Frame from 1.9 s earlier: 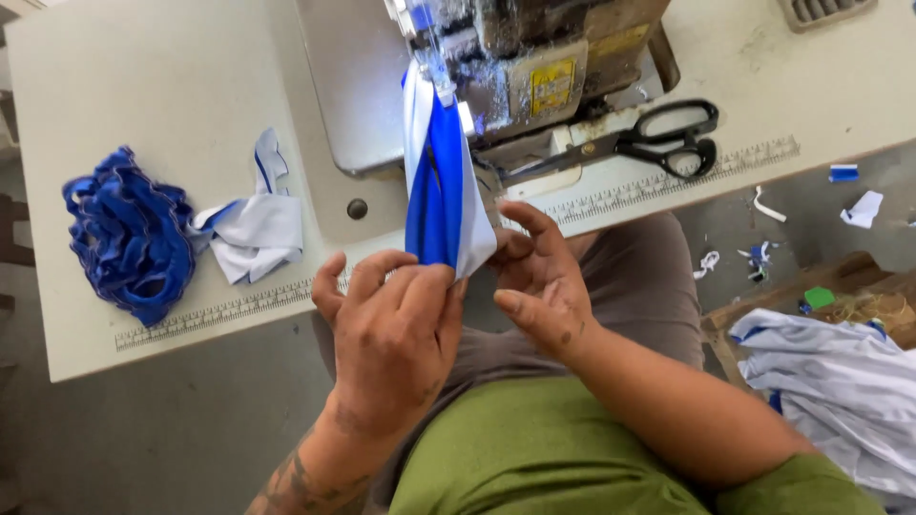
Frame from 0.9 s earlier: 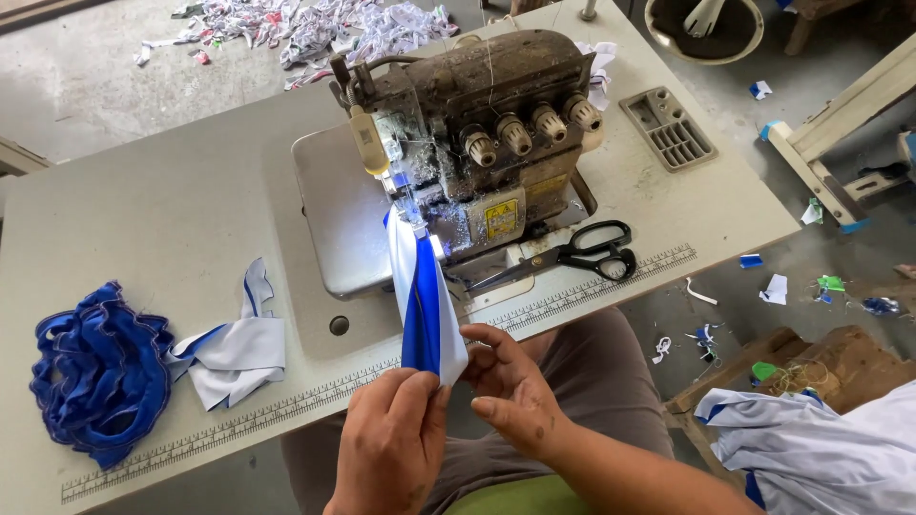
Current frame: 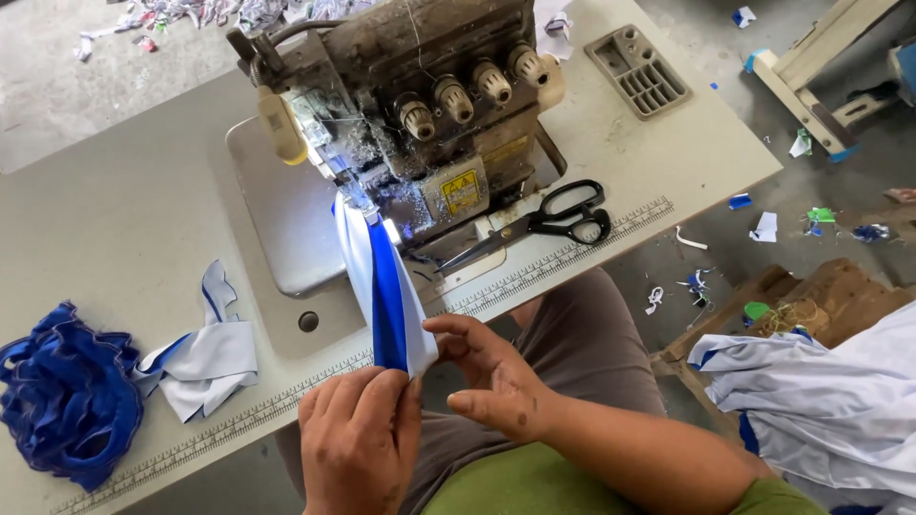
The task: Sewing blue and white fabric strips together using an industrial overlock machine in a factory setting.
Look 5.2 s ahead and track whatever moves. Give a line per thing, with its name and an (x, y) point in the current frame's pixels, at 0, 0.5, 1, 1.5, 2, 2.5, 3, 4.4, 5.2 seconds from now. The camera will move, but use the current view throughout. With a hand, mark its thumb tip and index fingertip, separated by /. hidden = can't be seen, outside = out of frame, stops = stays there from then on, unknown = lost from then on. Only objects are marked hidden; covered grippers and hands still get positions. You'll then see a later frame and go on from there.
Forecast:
blue and white fabric loop: (384, 289) (382, 292) (365, 285) (377, 283) (386, 288) (383, 286) (391, 301) stops
left hand: (416, 383)/(404, 384) (417, 380)/(407, 392) (393, 382)/(383, 409) (395, 390)/(413, 392) (424, 385)/(424, 385) (436, 387)/(427, 368) (363, 278)/(361, 273) (352, 258)/(338, 269) (344, 262)/(344, 252)
right hand: (453, 398)/(424, 327) (452, 406)/(425, 330) (444, 412)/(423, 330) (454, 419)/(424, 352) (452, 405)/(418, 366) (447, 396)/(415, 367) (447, 380)/(415, 362) (442, 397)/(414, 365) (455, 388)/(434, 360)

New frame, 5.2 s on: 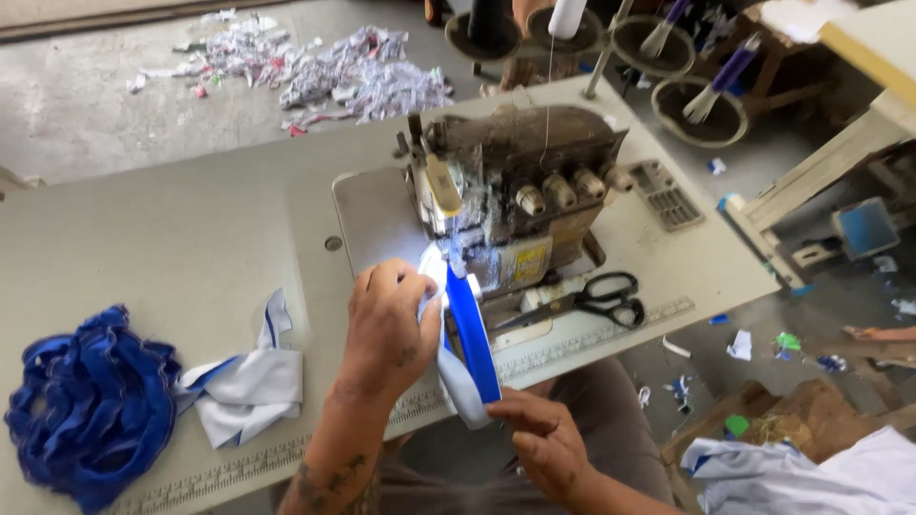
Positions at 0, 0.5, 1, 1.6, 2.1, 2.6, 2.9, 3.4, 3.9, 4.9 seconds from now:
blue and white fabric loop: (464, 340) (466, 324) (430, 288) (451, 302) (464, 314) (470, 314) (464, 308) (455, 297) (437, 290) (412, 255)
left hand: (432, 303)/(432, 295) (422, 309)/(448, 303) (385, 309)/(389, 293) (447, 385)/(429, 390) (478, 396)/(465, 408) (487, 406)/(492, 423) (501, 414)/(482, 390) (414, 287)/(425, 274) (393, 331)/(399, 301) (391, 238)/(342, 249)
right hand: (518, 436)/(490, 409) (519, 433)/(486, 408) (498, 344)/(470, 335) (512, 336)/(475, 312) (534, 418)/(509, 335) (557, 433)/(502, 365) (536, 420)/(487, 388) (503, 382)/(469, 353) (487, 311)/(458, 305) (452, 303)/(455, 305)

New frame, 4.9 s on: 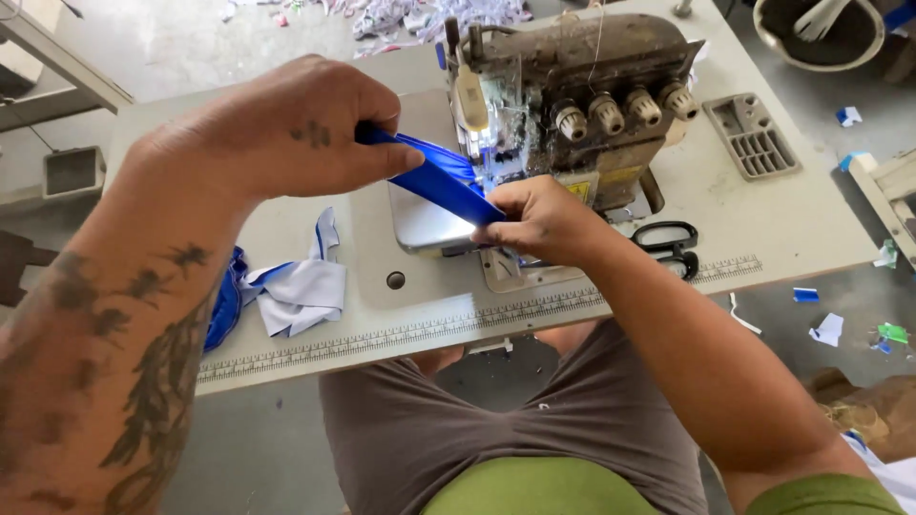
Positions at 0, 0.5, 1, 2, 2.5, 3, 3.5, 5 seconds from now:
blue and white fabric loop: (437, 175) (463, 203) (500, 263) (492, 259) (491, 258) (493, 257) (472, 198) (497, 251)
left hand: (411, 152)/(362, 160) (442, 213)/(426, 219) (450, 271)/(453, 282) (446, 223)/(467, 231) (452, 214)/(474, 220) (452, 216)/(474, 225) (430, 185)/(448, 181) (488, 233)/(482, 216)
right hand: (478, 231)/(480, 233) (486, 246)/(480, 243) (518, 344)/(498, 334) (513, 338)/(500, 328) (511, 337)/(508, 331) (514, 345)/(503, 335) (500, 264)/(488, 261) (505, 334)/(493, 338)

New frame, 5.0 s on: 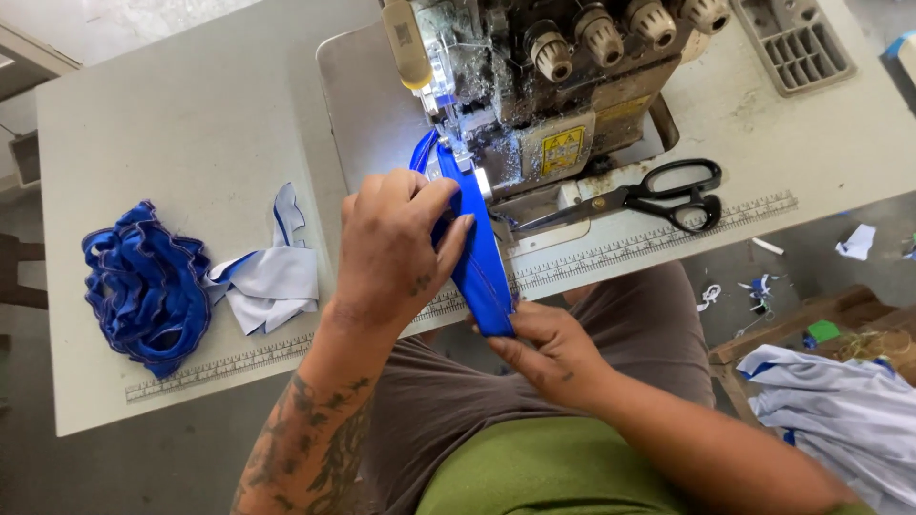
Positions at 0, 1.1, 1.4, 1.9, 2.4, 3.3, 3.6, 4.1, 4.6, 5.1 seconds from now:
blue and white fabric loop: (474, 243) (446, 191) (457, 218) (472, 244) (455, 211) (457, 202) (447, 204) (471, 255) (469, 237) (432, 176)
left hand: (462, 221)/(453, 201) (453, 270)/(417, 274) (495, 344)/(475, 360) (451, 194)/(452, 194) (423, 135)/(415, 101) (372, 92)/(399, 66) (380, 105)/(394, 82) (419, 136)/(420, 135) (395, 119)/(415, 93) (364, 50)/(369, 43)
right hand: (489, 339)/(476, 344) (479, 250)/(465, 258) (493, 280)/(464, 248) (486, 325)/(467, 329) (476, 291)/(479, 296) (485, 289)/(474, 302) (469, 286)/(464, 295) (504, 382)/(504, 401) (500, 349)/(506, 378) (467, 252)/(461, 269)

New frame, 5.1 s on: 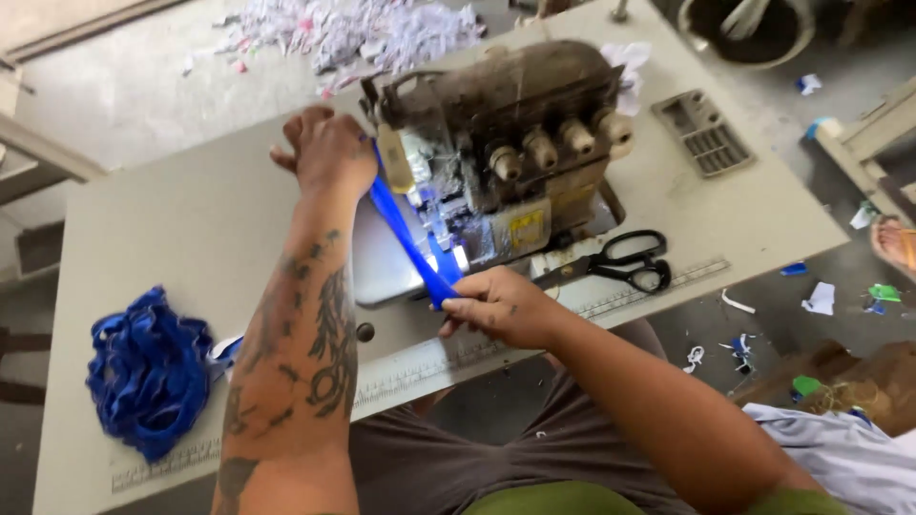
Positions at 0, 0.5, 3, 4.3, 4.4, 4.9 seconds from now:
blue and white fabric loop: (415, 243) (441, 271) (427, 244) (433, 268) (438, 274) (447, 303)
left hand: (357, 145)/(362, 140) (412, 206)/(398, 193) outside/(737, 508) (414, 206)/(405, 200) (408, 203)/(400, 203) (392, 201)/(400, 206)
right hand: (447, 305)/(443, 321) (458, 344)/(447, 348) (461, 329)/(454, 337) (454, 336)/(437, 336) (463, 343)/(452, 335) (485, 410)/(470, 417)

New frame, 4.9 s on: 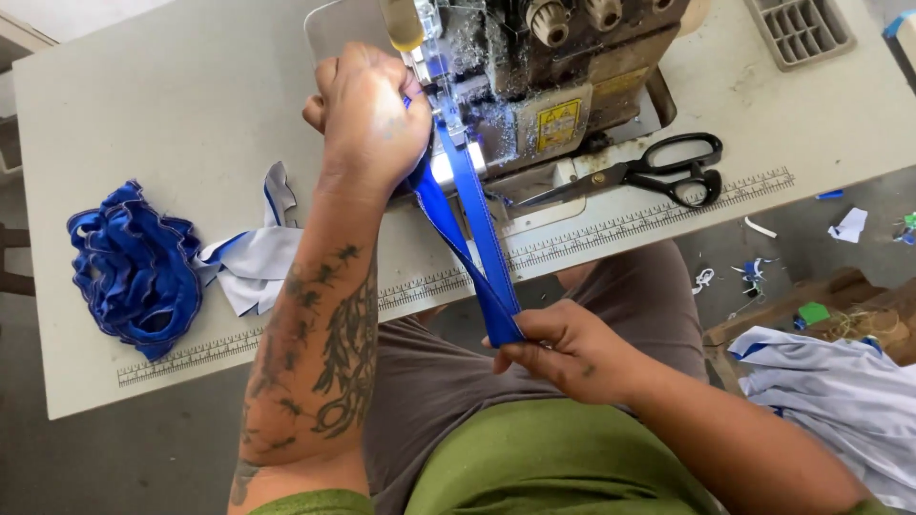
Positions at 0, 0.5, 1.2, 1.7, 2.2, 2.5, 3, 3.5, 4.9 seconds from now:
blue and white fabric loop: (465, 229) (450, 192) (451, 207) (475, 232) (447, 161) (446, 182) (468, 223) stops
left hand: (400, 101)/(409, 107) (367, 80)/(401, 46) (408, 110)/(414, 105) (404, 103)/(412, 102) (344, 48)/(385, 27) (369, 91)/(378, 73) (405, 108)/(414, 107) (393, 87)/(403, 64) (400, 102)/(409, 91)
right hand: (504, 350)/(486, 354) (478, 272)/(473, 289) (477, 306)/(473, 311) (499, 359)/(474, 358) (461, 250)/(450, 264) (468, 284)/(460, 295) (493, 360)/(475, 354) (490, 332)/(471, 325) (497, 355)/(477, 352)

